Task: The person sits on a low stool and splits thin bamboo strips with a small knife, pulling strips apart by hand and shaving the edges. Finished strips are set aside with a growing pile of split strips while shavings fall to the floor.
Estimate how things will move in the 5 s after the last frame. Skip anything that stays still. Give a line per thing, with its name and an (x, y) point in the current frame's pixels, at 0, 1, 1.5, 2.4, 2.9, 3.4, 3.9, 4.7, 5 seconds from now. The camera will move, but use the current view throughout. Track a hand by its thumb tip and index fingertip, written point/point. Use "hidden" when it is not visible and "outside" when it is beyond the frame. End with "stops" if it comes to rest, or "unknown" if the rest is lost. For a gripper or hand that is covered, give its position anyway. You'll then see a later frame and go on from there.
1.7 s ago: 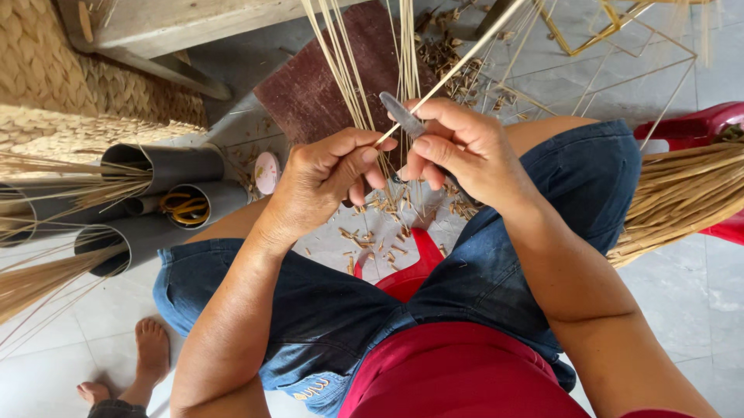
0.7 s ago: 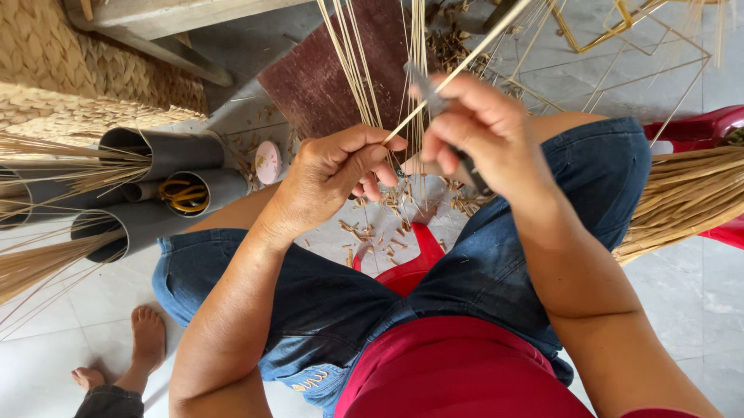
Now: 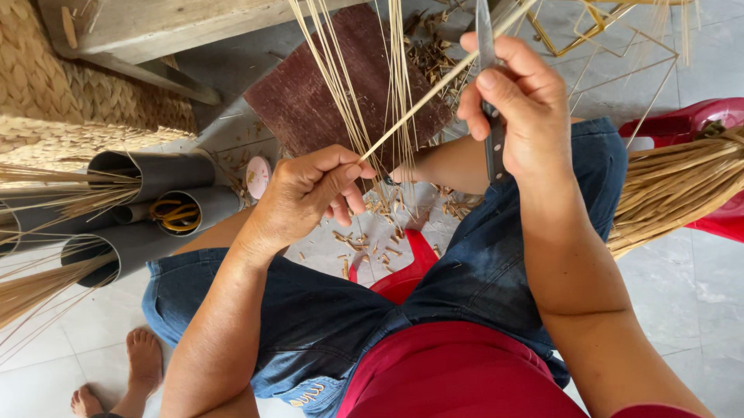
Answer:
small black-handled knife: (489, 93) (444, 123) (427, 131) (433, 127) (420, 138) (421, 140) (561, 77) (503, 96) (503, 98)
thin bamboo strip: (453, 73) (441, 76) (429, 78) (425, 81) (401, 77) (402, 78) (396, 78) (340, 24) (366, 18)
left hand: (355, 168)/(371, 174) (360, 166)/(372, 169) (358, 168)/(369, 168) (355, 176)/(362, 167) (353, 165)/(365, 157) (352, 167)/(363, 157) (348, 167)/(361, 161) (350, 81)/(361, 73) (370, 45)/(372, 38)
right hand: (468, 85)/(453, 57) (437, 113)/(420, 78) (417, 128)/(398, 96) (424, 112)/(406, 90) (412, 137)/(408, 80) (410, 140)/(402, 85) (553, 42)/outside (500, 75)/(489, 45) (497, 80)/(486, 52)

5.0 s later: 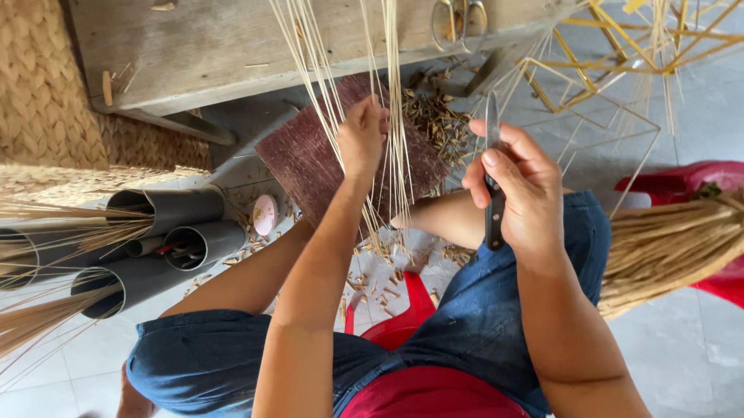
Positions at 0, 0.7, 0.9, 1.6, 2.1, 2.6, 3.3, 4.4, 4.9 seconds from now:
small black-handled knife: (493, 170) (474, 171) (476, 170) (472, 167) (401, 221) (399, 222) (458, 193) (549, 162) (495, 204)
thin bamboo strip: hidden (309, 87) (302, 93) (296, 114) (396, 140) (451, 143) (440, 169) (427, 181) (347, 162)
left hand: (377, 104)/(379, 97) (328, 110)/(325, 114) (318, 109)/(313, 114) (298, 107)/(298, 112) (359, 200)/(358, 193) (371, 222)/(370, 215) (350, 231)/(350, 226) (297, 233)/(304, 220) (296, 211)/(305, 202)
right hand: (487, 154)/(477, 127) (466, 152)/(454, 130) (467, 151)/(455, 129) (463, 148)/(450, 129) (394, 219)/(375, 171) (394, 222)/(378, 193) (449, 184)/(430, 160) (556, 150)/(545, 120) (493, 170)/(491, 122)

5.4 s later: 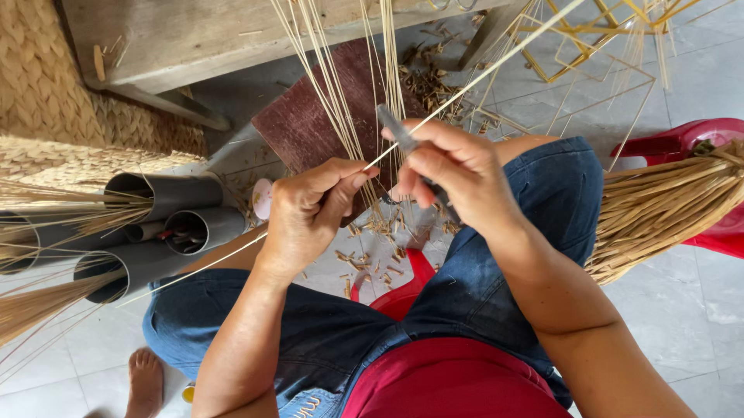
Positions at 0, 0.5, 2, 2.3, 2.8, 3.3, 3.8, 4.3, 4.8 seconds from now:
small black-handled knife: (418, 160) (564, 94) (509, 108) (428, 174) (460, 165) (424, 164) (473, 144) (451, 154) (502, 130)
thin bamboo strip: (401, 142) (371, 152) (487, 76) (359, 137) (381, 120) (432, 116) (422, 140) (411, 144) (413, 147)
left hand: (365, 180)/(373, 168) (316, 188)/(324, 182) (400, 181)/(409, 166) (328, 126)/(363, 105) (376, 177)/(395, 157) (377, 188)/(392, 176) (362, 196)/(376, 184) (376, 183)/(389, 170) (358, 194)/(372, 181)
right hand: (416, 154)/(397, 130) (573, 61)/(565, 30) (512, 94)/(499, 62) (431, 178)/(415, 137) (452, 159)/(430, 115) (422, 165)/(404, 133) (465, 134)/(444, 110) (447, 146)/(431, 114) (495, 118)/(478, 91)

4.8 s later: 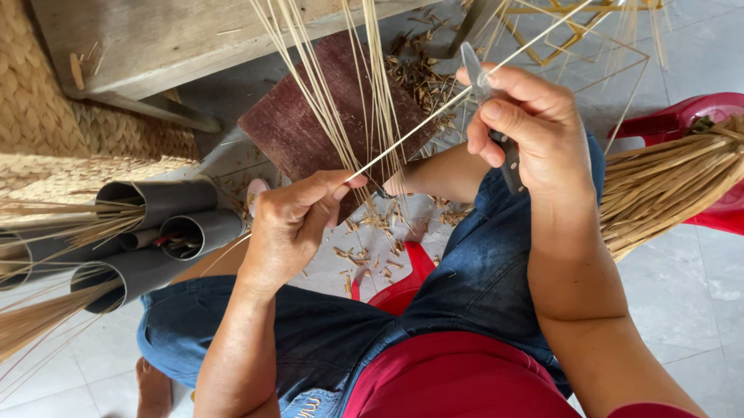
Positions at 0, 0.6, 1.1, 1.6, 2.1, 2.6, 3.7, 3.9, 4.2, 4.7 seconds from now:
small black-handled knife: (492, 118) (610, 83) (434, 154) (607, 77) (405, 155) (489, 110) (417, 148) (409, 170) (403, 250) (392, 275)
thin bamboo strip: (401, 140) (403, 132) (353, 122) (346, 122) (381, 142) (393, 132) (367, 139) (370, 136) (355, 142) (262, 101)
left hand: (347, 193)/(360, 178) (287, 198)/(302, 182) (313, 163)/(323, 141) (315, 164)/(327, 147) (349, 179)/(363, 166) (310, 194)/(325, 183) (312, 184)/(327, 163) (322, 179)/(335, 160) (336, 176)/(348, 155) (267, 134)/(292, 133)
right hand: (484, 106)/(465, 79) (644, 34)/(641, 21) (436, 148)/(435, 77) (613, 23)/outside (401, 152)/(379, 118) (490, 92)/(471, 64) (413, 151)/(386, 114) (399, 176)/(372, 151) (388, 260)/(350, 258) (405, 275)/(369, 294)

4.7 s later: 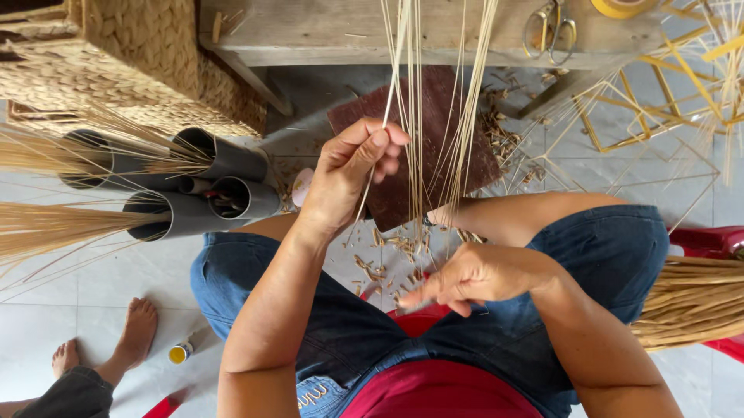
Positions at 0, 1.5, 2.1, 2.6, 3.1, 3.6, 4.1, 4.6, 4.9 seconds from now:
small black-handled knife: (436, 297) outside (471, 177) (469, 165) (479, 180) (538, 172) (516, 184) (561, 178) (581, 175)
thin bamboo strip: (388, 104) (437, 107) (486, 157) (495, 113) (495, 153) (499, 149) (483, 165) (474, 171) (475, 174)
left hand: (380, 133)/(400, 140) (404, 148)/(419, 132) (435, 188)/(445, 181) (409, 176)/(412, 167) (427, 179)/(432, 171) (405, 173)/(409, 161) (423, 192)/(430, 180) (401, 197)/(408, 185) (397, 201)/(403, 187)
right hand: (446, 301)/(409, 307) (713, 179)/outside (470, 180)/(460, 155) (468, 162)/(458, 139) (478, 181)/(468, 154) (535, 159)/(523, 134) (513, 174)/(498, 151) (563, 162)/(548, 138) (590, 159)/(574, 134)

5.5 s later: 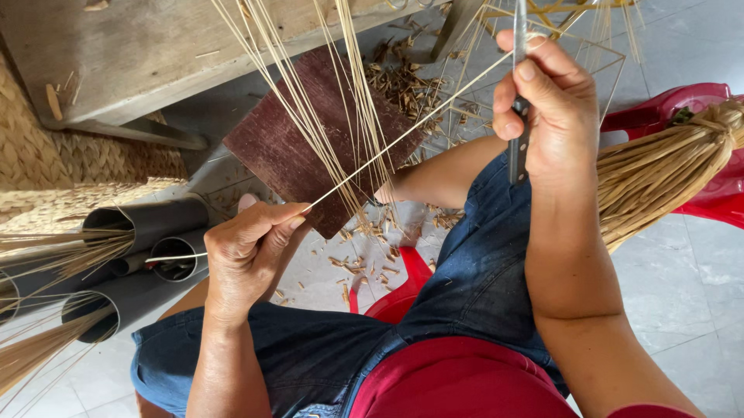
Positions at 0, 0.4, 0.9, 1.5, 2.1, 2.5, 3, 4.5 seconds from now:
small black-handled knife: (518, 93) (513, 98) (399, 161) (491, 104) (383, 172) (458, 120) (390, 167) (421, 142)
thin bamboo strip: (355, 175) (324, 143) (343, 165) (334, 177) (351, 171) (340, 177) (345, 167) (346, 167)
left hand: (296, 219)/(295, 206) (276, 201)/(275, 189) (312, 199)/(314, 182) (301, 203)/(304, 194) (330, 196)/(330, 185) (313, 201)/(315, 193) (324, 189)/(325, 179) (321, 194)/(325, 177)
right hand: (529, 63)/(514, 46) (517, 72)/(520, 30) (395, 152)/(374, 122) (496, 74)/(485, 49) (380, 169)/(358, 152) (461, 103)/(441, 85) (387, 158)/(362, 132) (407, 135)/(385, 103)

